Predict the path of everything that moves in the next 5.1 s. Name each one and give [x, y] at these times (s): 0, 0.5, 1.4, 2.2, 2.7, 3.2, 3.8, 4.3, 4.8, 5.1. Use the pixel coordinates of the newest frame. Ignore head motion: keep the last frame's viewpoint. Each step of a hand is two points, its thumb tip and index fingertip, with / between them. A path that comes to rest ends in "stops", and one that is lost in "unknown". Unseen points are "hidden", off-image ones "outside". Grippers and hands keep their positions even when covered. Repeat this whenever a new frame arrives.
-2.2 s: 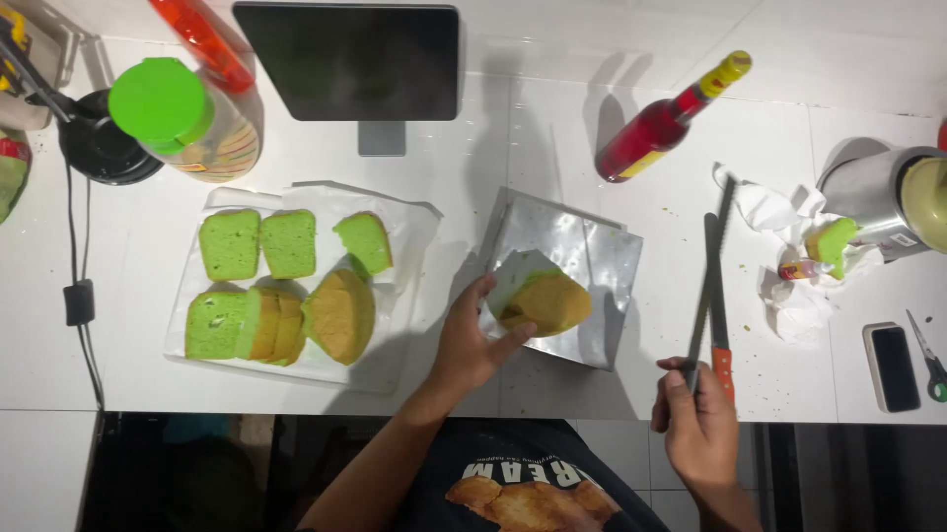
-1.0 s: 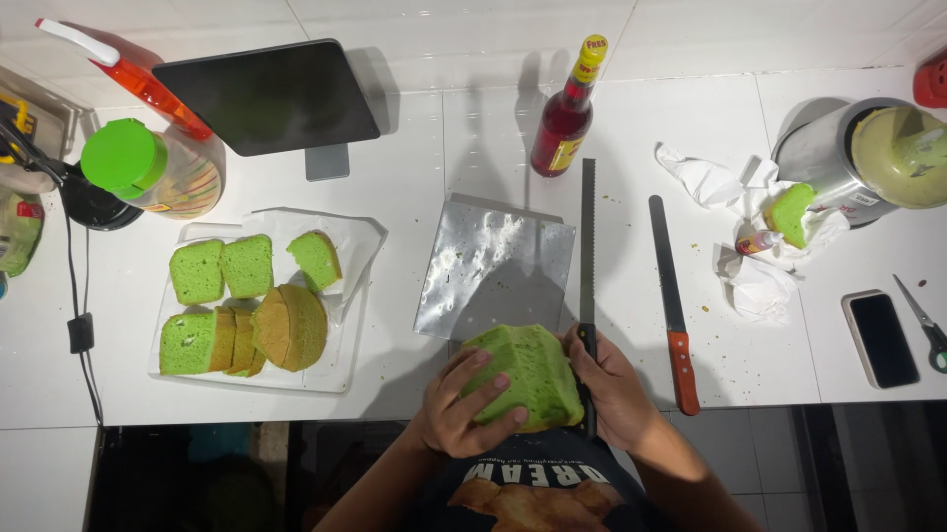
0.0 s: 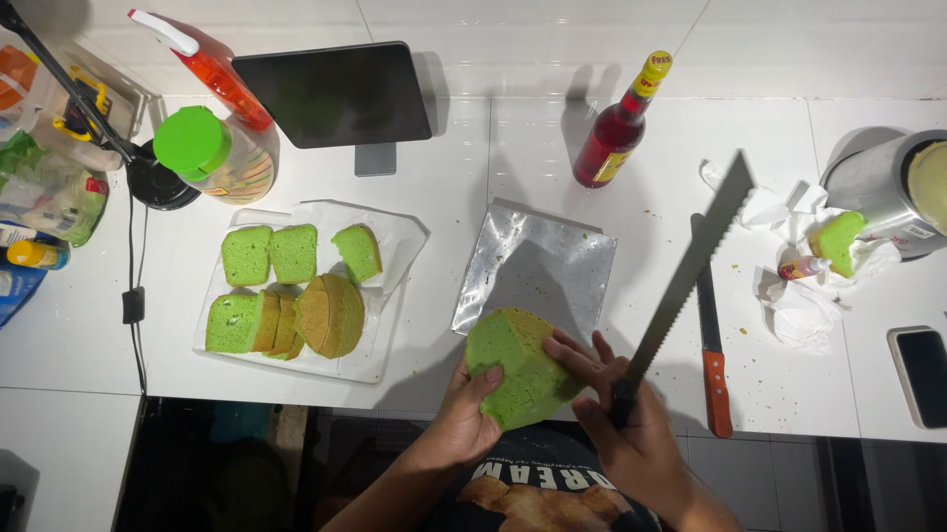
green cake chunk with brown crust: [522, 366] [530, 362] [536, 368] [535, 367] [533, 358] [544, 359] [512, 308] [538, 289] stops
black-handled serrated knife: [681, 288] [674, 277] [663, 292] [702, 292] [656, 287] [743, 299] [768, 270] [801, 323] [775, 334] [720, 319]
left hand: [501, 374]/[509, 333] [485, 342]/[487, 315] [503, 337]/[531, 321] [479, 334]/[484, 321] [482, 324]/[498, 312] [498, 331]/[530, 310] [481, 286]/[496, 289] [559, 291]/[538, 267] [544, 260]/[514, 238] [542, 297]/[519, 258]
right hand: [575, 397]/[558, 384] [590, 383]/[617, 392] [576, 399]/[597, 404] [594, 398]/[614, 402] [578, 388]/[596, 393] [616, 388]/[641, 398] [650, 347]/[672, 362] [695, 387]/[716, 406] [685, 400]/[706, 421] [655, 389]/[672, 407]

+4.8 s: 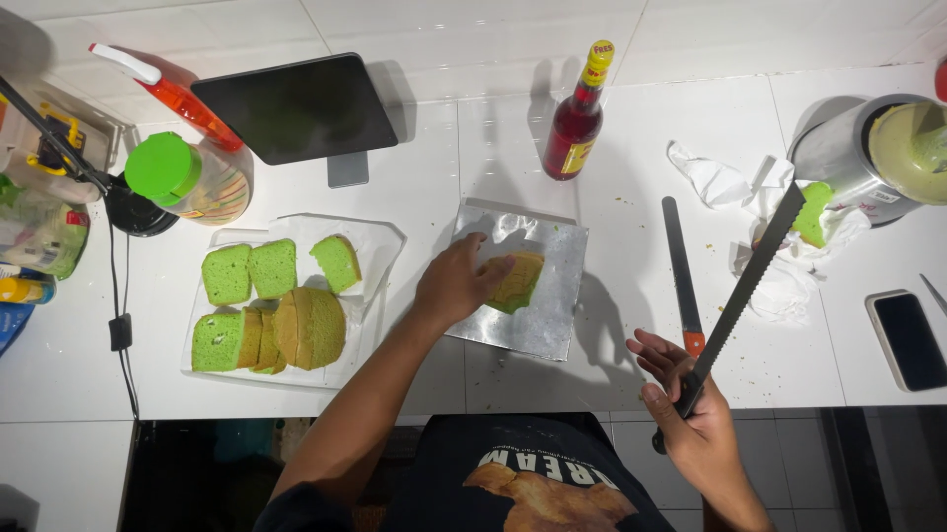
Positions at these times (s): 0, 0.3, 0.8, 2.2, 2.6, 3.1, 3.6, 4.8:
black-handled serrated knife: [732, 313] [681, 302] [661, 297] [618, 366] [594, 334] [566, 314] [533, 312] [538, 319]
left hand: [510, 258]/[483, 239] [511, 295]/[489, 258] [518, 298]/[495, 273] [492, 282]/[499, 279] [507, 273]/[508, 271] [508, 271]/[510, 262] [521, 269]/[520, 266] [517, 268]/[518, 269]
right hand: [652, 385]/[673, 404] [624, 376]/[642, 393] [620, 373]/[646, 388] [588, 425]/[585, 422] [579, 407]/[578, 391] [571, 386]/[568, 377] [543, 381]/[536, 364] [553, 382]/[540, 365]

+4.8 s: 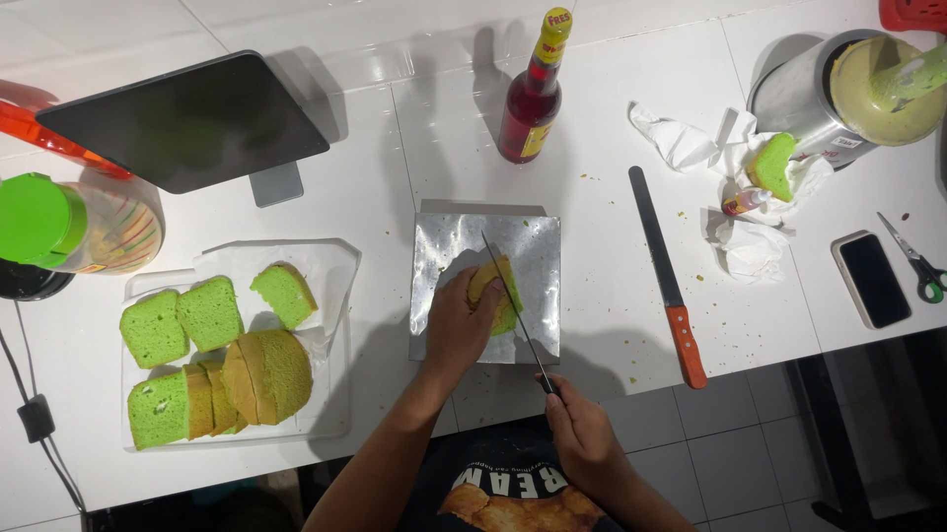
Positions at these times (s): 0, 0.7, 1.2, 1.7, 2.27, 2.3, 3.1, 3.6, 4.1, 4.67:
black-handled serrated knife: [524, 331] [534, 346] [535, 341] [504, 286] [533, 344] [532, 343] [515, 302] [516, 306] [534, 350] [615, 439]
right hand: [552, 399]/[533, 379] [565, 412]/[544, 399] [568, 411]/[550, 410] [532, 338]/[521, 336] [562, 404]/[552, 402] [561, 403]/[551, 402] [543, 359]/[542, 352] [535, 356]/[541, 352] [562, 415]/[569, 410] [624, 467]/[635, 477]

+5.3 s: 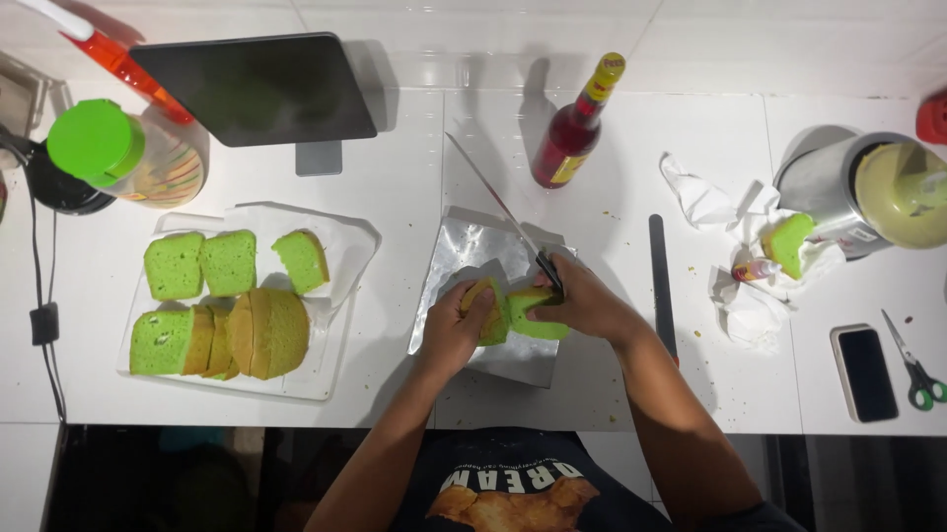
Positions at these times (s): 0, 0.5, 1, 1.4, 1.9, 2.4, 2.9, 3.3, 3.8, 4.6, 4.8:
black-handled serrated knife: [513, 225] [523, 156] [209, 149] [211, 137] [548, 348] [512, 354] [515, 350] [524, 352] [525, 350] [523, 351] [510, 324]
green cake slice: [536, 312] [549, 290] [268, 233] stops
left hand: [489, 286]/[492, 282] [477, 288]/[478, 296] [420, 363]/[455, 341] [486, 310]/[482, 293] [481, 296]/[479, 284] [492, 295]/[485, 283] [484, 297]/[483, 287] [488, 301]/[481, 285] [485, 299]/[486, 290] [487, 298]/[489, 293] [490, 298]/[495, 307]
right hand: [532, 315]/[543, 286] [529, 287]/[552, 264] [241, 233]/[254, 213] [267, 233]/[286, 230] [551, 414]/[563, 426] [527, 425]/[537, 432] [539, 423]/[553, 428] [548, 417]/[562, 425] [551, 415]/[567, 422] [546, 419]/[562, 426] [531, 389]/[547, 396]

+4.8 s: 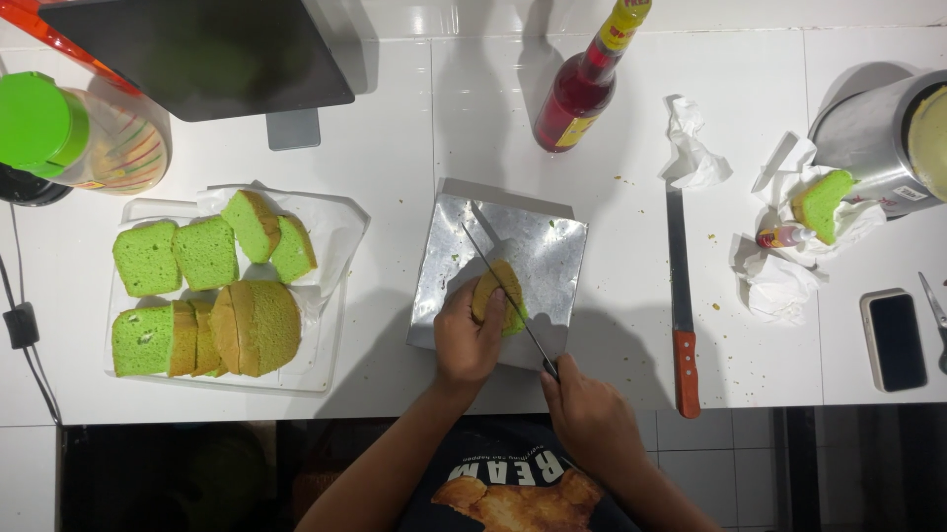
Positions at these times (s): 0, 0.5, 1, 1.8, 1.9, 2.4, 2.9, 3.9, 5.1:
green cake chunk with brown crust: [499, 297] [506, 301] [498, 300] [498, 307] [497, 306] [503, 312] [508, 322] [502, 331] [473, 340]
black-handled serrated knife: [518, 312] [533, 339] [505, 297] [522, 333] [513, 316] [519, 329] [533, 362] [642, 413] [553, 157]
left hand: [495, 292]/[501, 299] [499, 295]/[489, 277] [500, 296]/[502, 291] [499, 295]/[499, 280] [500, 294]/[499, 282] [503, 298]/[504, 291] [510, 312]/[508, 301] [492, 320]/[496, 300] [465, 327]/[471, 307]
right hand: [543, 382]/[560, 388] [559, 408]/[577, 415] [531, 362]/[543, 361] [545, 395]/[560, 396] [538, 381]/[553, 388] [540, 377]/[558, 390] [550, 408]/[568, 401] [643, 483]/[663, 501] [517, 302]/[558, 296]

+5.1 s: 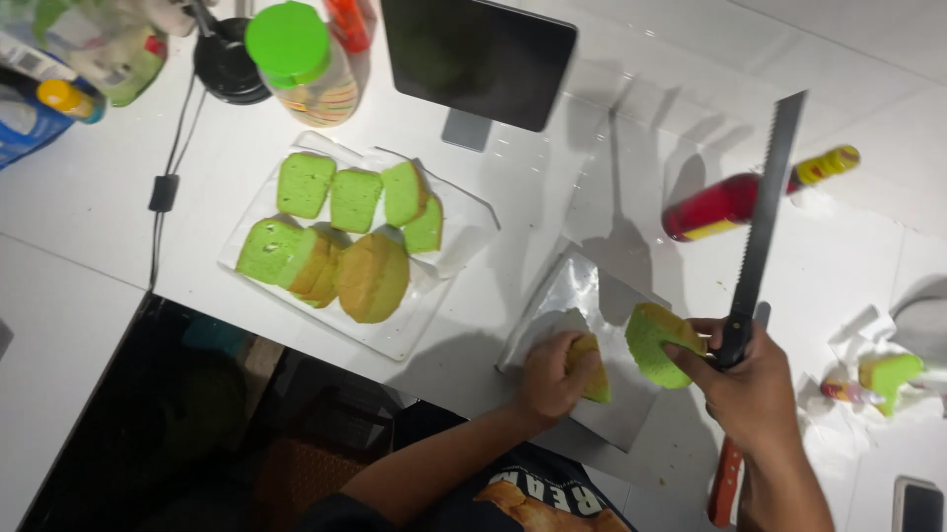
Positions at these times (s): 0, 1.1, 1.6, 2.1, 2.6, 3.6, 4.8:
green cake chunk with brown crust: [589, 366] [575, 367] [615, 382] [622, 372] [620, 367] [617, 363] [625, 376]
black-handled serrated knife: [759, 244] [622, 220] [651, 401] [604, 392] [613, 382] [603, 396] [604, 383]
green cake slice: [663, 344] [389, 177] stops
left hand: [594, 352]/[589, 338] [583, 370]/[583, 337] [617, 368]/[619, 347] [612, 368]/[613, 343] [619, 366]/[616, 341] [612, 356]/[610, 336] [622, 367]/[621, 353]
right hand: [666, 347]/[712, 355] [576, 314]/[575, 315] [648, 476]/[644, 486] [599, 467]/[597, 466] [590, 451]/[589, 456] [586, 464]/[592, 483] [584, 443]/[583, 452]

